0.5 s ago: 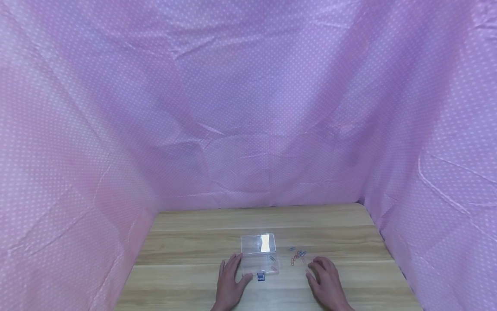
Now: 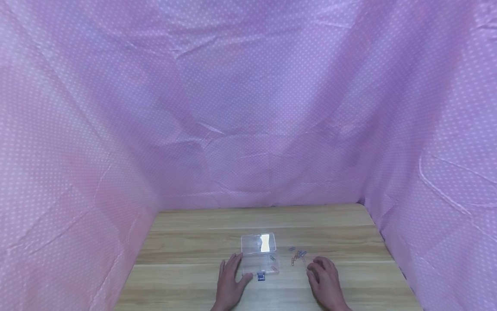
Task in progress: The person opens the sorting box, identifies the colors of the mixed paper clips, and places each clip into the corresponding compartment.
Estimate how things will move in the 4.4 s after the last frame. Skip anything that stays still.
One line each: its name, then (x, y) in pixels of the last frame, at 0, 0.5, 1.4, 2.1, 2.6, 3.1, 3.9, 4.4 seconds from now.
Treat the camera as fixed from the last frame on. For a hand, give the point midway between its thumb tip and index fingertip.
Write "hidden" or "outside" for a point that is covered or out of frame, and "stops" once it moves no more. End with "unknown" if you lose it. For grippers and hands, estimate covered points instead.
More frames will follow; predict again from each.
pink paper clip: (305, 264) (305, 264) (306, 265) (300, 265) (293, 265) (281, 265) (271, 263) (271, 263)
right hand: (306, 274) (307, 276) (306, 271) (299, 271) (293, 271) (281, 271) (269, 268) (270, 267)

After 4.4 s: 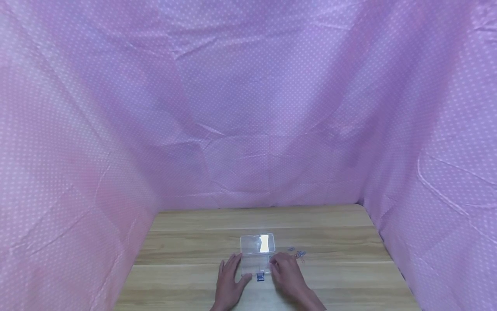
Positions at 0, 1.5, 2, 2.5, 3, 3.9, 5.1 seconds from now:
right hand: (269, 268) (274, 267) (289, 270) (299, 269) (302, 267) stops

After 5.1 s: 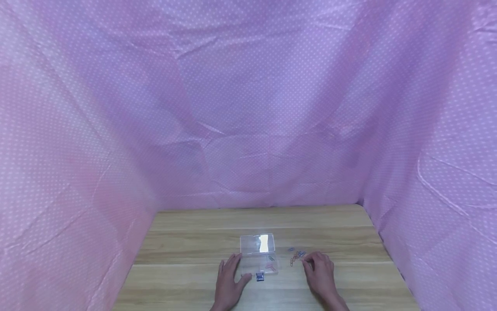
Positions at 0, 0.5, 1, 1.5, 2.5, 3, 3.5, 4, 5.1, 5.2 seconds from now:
pink paper clip: (302, 260) (303, 261) (303, 261) (299, 258) (283, 262) (274, 264) (270, 263) stops
right hand: (302, 264) (303, 264) (303, 264) (300, 264) (283, 269) (275, 270) (269, 270) (270, 269) (269, 265) (270, 264)

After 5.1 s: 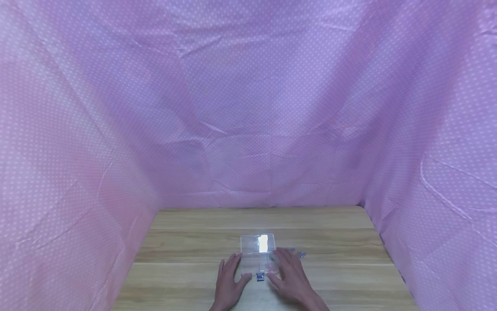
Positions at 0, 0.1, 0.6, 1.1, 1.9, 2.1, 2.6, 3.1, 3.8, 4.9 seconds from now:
blue paper clip: (303, 255) (303, 255) (303, 255) (303, 255) (303, 254) (303, 254) (305, 255) (305, 257) (303, 257) (285, 256)
right hand: (269, 265) (271, 264) (289, 260) (300, 256) (302, 258) (303, 258) (304, 260) (305, 259) (304, 260) (285, 262)

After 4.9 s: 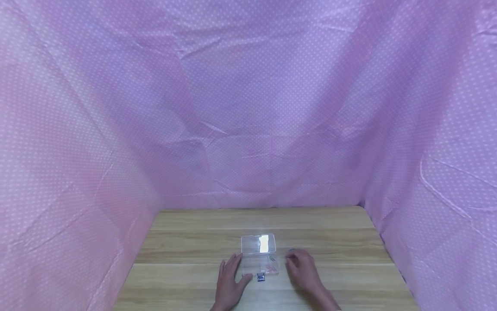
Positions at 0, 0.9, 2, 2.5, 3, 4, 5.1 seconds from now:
blue paper clip: (286, 257) hidden (264, 259) stops

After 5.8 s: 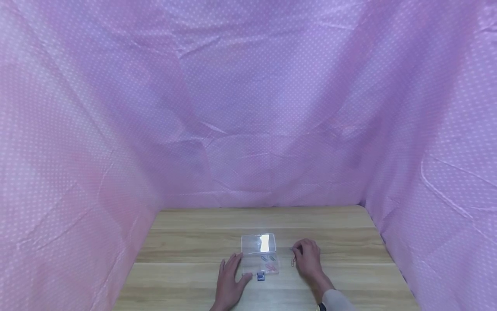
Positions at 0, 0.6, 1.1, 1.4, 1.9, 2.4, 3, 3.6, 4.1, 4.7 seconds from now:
blue paper clip: (293, 249) (287, 248) (274, 249) (270, 251) (266, 253) (265, 254) (265, 258) stops
right hand: (293, 251) (286, 252) (274, 254) (269, 256) (264, 259) (262, 259) (260, 258) (264, 255) (273, 255) (288, 258)

